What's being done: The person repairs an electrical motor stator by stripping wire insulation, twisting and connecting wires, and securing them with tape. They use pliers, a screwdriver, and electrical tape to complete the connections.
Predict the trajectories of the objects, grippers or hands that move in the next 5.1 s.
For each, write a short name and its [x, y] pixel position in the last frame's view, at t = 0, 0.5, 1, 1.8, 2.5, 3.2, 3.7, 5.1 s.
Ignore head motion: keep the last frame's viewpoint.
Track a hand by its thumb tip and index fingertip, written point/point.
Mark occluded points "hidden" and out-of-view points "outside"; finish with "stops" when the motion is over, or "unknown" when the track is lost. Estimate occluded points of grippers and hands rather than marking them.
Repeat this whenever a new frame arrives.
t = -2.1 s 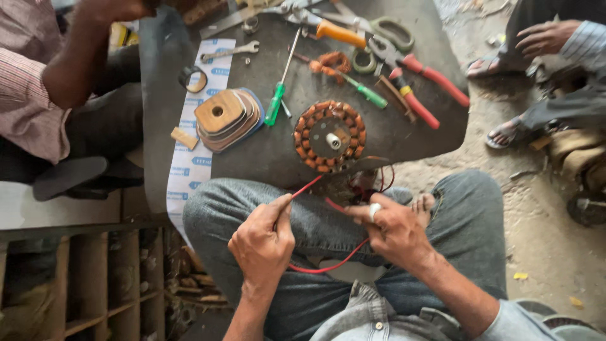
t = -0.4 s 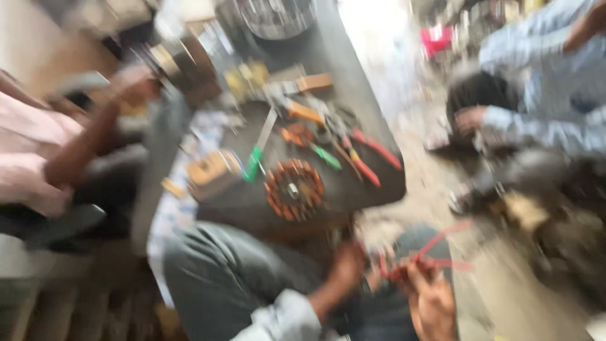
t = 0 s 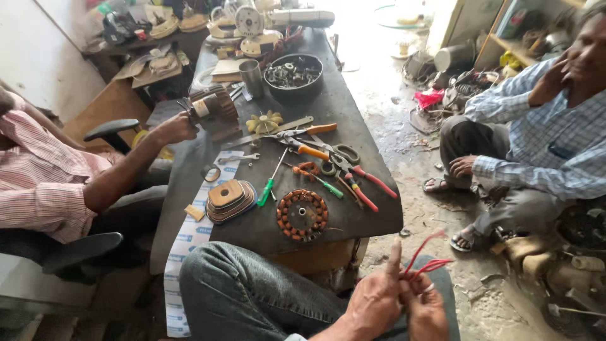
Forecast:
bunch of red wires: [413, 272] [538, 280] [488, 303] [441, 247] stops
copper-wound motor stator: [302, 215] [302, 215] [304, 203] [295, 197] stops
left hand: [403, 286]/[393, 243] [305, 228]/[297, 210] [295, 185]/[295, 182] [281, 175]/[280, 170] [290, 182]/[289, 173] [290, 183]/[289, 175] [288, 183]/[285, 179] [284, 182]/[284, 180]
right hand: [405, 284]/[406, 275] outside outside/[568, 332] [315, 199]/[313, 194] [285, 244]/[284, 235] [303, 236]/[319, 210] [330, 213]/[343, 188] [307, 221]/[312, 205]

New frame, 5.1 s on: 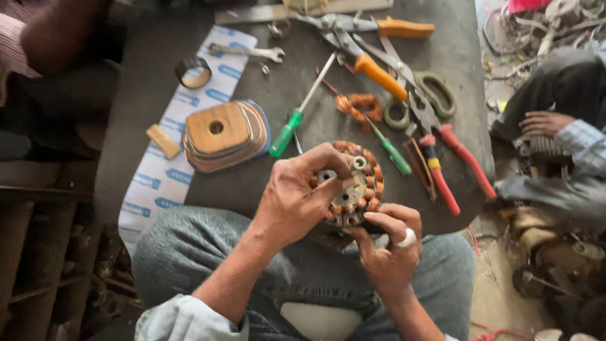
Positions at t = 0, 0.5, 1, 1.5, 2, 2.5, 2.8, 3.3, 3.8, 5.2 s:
copper-wound motor stator: [348, 185] [345, 186] [346, 183] [344, 182] [341, 185] [339, 186] [342, 185] [344, 199] [344, 186] [354, 185]
orange-handled snips: [356, 43] [356, 43] [356, 43] [356, 43] [356, 43] [356, 43] [356, 43] [356, 43] [356, 43] [382, 310]
left hand: [345, 177]/[344, 172] [333, 200]/[333, 189] [333, 196]/[329, 188] [337, 222]/[336, 216] [327, 195]/[325, 192] [300, 184]/[298, 184] [344, 240]/[323, 190] [336, 227]/[338, 182] [341, 233]/[325, 170] [333, 223]/[357, 180]
right hand: [350, 225]/[372, 214] [348, 230]/[353, 219] [347, 226]/[354, 212] [350, 223]/[353, 212] [342, 227]/[366, 216] [343, 228]/[366, 216] [348, 223]/[372, 216] [426, 219]/[450, 179] [383, 99]/[422, 14] outside/[372, 327]

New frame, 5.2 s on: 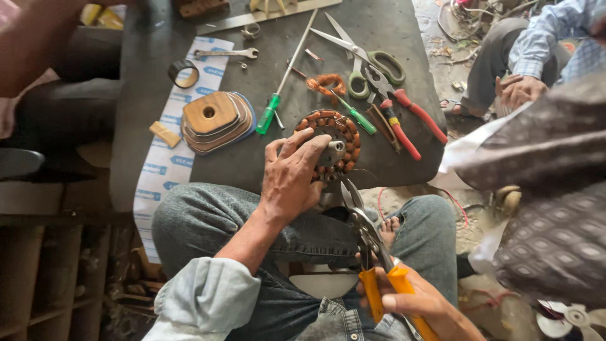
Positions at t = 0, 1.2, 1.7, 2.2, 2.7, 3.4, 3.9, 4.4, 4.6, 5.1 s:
copper-wound motor stator: [328, 145] [329, 147] [326, 150] [326, 149] [324, 152] [330, 150] [331, 161] [331, 153] stops
orange-handled snips: [372, 248] [368, 228] [357, 220] [349, 216] [354, 220] [345, 212] [357, 222] [339, 223] [361, 252] [364, 237]
left hand: [318, 183]/[328, 138] [332, 187]/[332, 136] [326, 192]/[333, 140] [328, 194]/[333, 144] [325, 194]/[329, 140] [328, 197]/[335, 142] [333, 200]/[332, 134] [341, 199]/[330, 124] [337, 197]/[332, 131] [335, 189]/[333, 140]
right hand: [394, 301]/[370, 272] [367, 265]/[372, 227] [354, 257]/[360, 241] [348, 250]/[349, 231] [358, 253]/[351, 238] [341, 239]/[351, 227] [357, 250]/[345, 240] [335, 242]/[347, 223] [364, 281]/[360, 240] [375, 281]/[363, 246]

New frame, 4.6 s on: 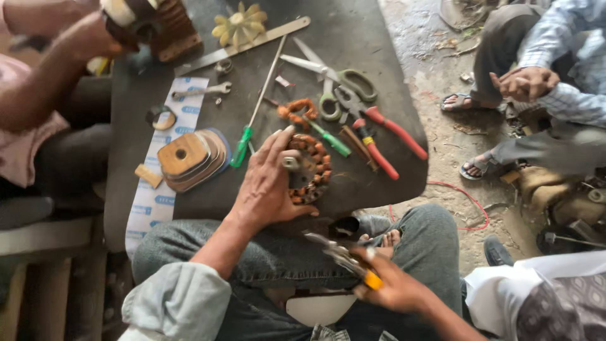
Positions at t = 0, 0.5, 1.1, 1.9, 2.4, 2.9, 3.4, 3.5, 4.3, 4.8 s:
orange-handled snips: [352, 263] [351, 249] [350, 239] [338, 231] [345, 230] [339, 228] [345, 231] [363, 237] [356, 246] [350, 228]
left hand: [314, 211]/[299, 146] [312, 203]/[300, 155] [314, 201]/[297, 155] [306, 202]/[300, 161] [309, 203]/[297, 157] [311, 201]/[299, 155] [314, 199]/[304, 157] [316, 201]/[299, 152] [309, 196]/[301, 153] [300, 189]/[297, 156]
right hand: [358, 294]/[353, 250] [363, 295]/[354, 258] [346, 274]/[349, 254] [331, 260]/[347, 251] [342, 263]/[353, 252] [337, 263]/[347, 251] [341, 255]/[357, 230] [349, 269]/[363, 233] [366, 291]/[365, 237] [344, 260]/[350, 244]

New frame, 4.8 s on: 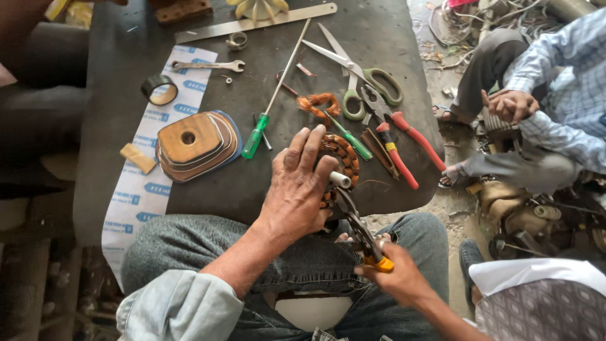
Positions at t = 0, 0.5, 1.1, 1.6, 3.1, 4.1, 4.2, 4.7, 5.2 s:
copper-wound motor stator: [327, 170] [332, 169] [331, 170] [330, 172] [328, 170] [329, 170] [331, 166] [330, 175] [312, 159]
orange-handled snips: [363, 237] [355, 235] [358, 231] [349, 233] [359, 236] [408, 115] [393, 87] [342, 80] [342, 80]
small green screwdriver: [353, 142] [353, 142] [353, 142] [353, 142] [353, 142] [353, 142] [353, 142] [365, 157] [368, 142]
left hand: [326, 197]/[333, 163] [326, 206]/[338, 166] [326, 205]/[336, 164] [327, 204]/[340, 163] [327, 199]/[335, 165] [341, 212]/[338, 180] [338, 212]/[343, 180] [339, 213]/[338, 182] [300, 150]/[306, 139]
right hand: [357, 270]/[361, 253] [349, 267]/[360, 256] [352, 265]/[353, 252] [353, 267]/[352, 252] [349, 271]/[350, 251] [399, 147]/[432, 112] [372, 116]/[412, 45] [379, 168]/[380, 149] [369, 148]/[375, 136]

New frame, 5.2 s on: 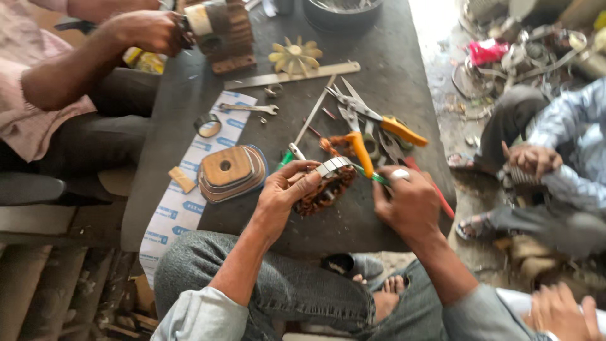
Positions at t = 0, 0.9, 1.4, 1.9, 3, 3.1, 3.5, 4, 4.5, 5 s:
small green screwdriver: [377, 177] [364, 160] [349, 150] [353, 152] [345, 190] [401, 188] [362, 160] [357, 157] stops
left hand: [315, 176]/[321, 169] [306, 166]/[319, 165] [311, 173]/[322, 169] [308, 167]/[320, 167] [303, 164]/[316, 168] [300, 163]/[314, 168] [302, 165]/[315, 171] [311, 174]/[320, 169] [293, 162]/[308, 168] [294, 163]/[308, 170]
right hand: [375, 181]/[381, 171] [377, 159]/[370, 147] [340, 153]/[337, 126] [339, 159]/[342, 121] [349, 203]/[353, 201] [403, 187]/[420, 186] [367, 174]/[371, 169] [336, 185]/[327, 185] [385, 205]/[383, 204] [386, 187]/[392, 180]

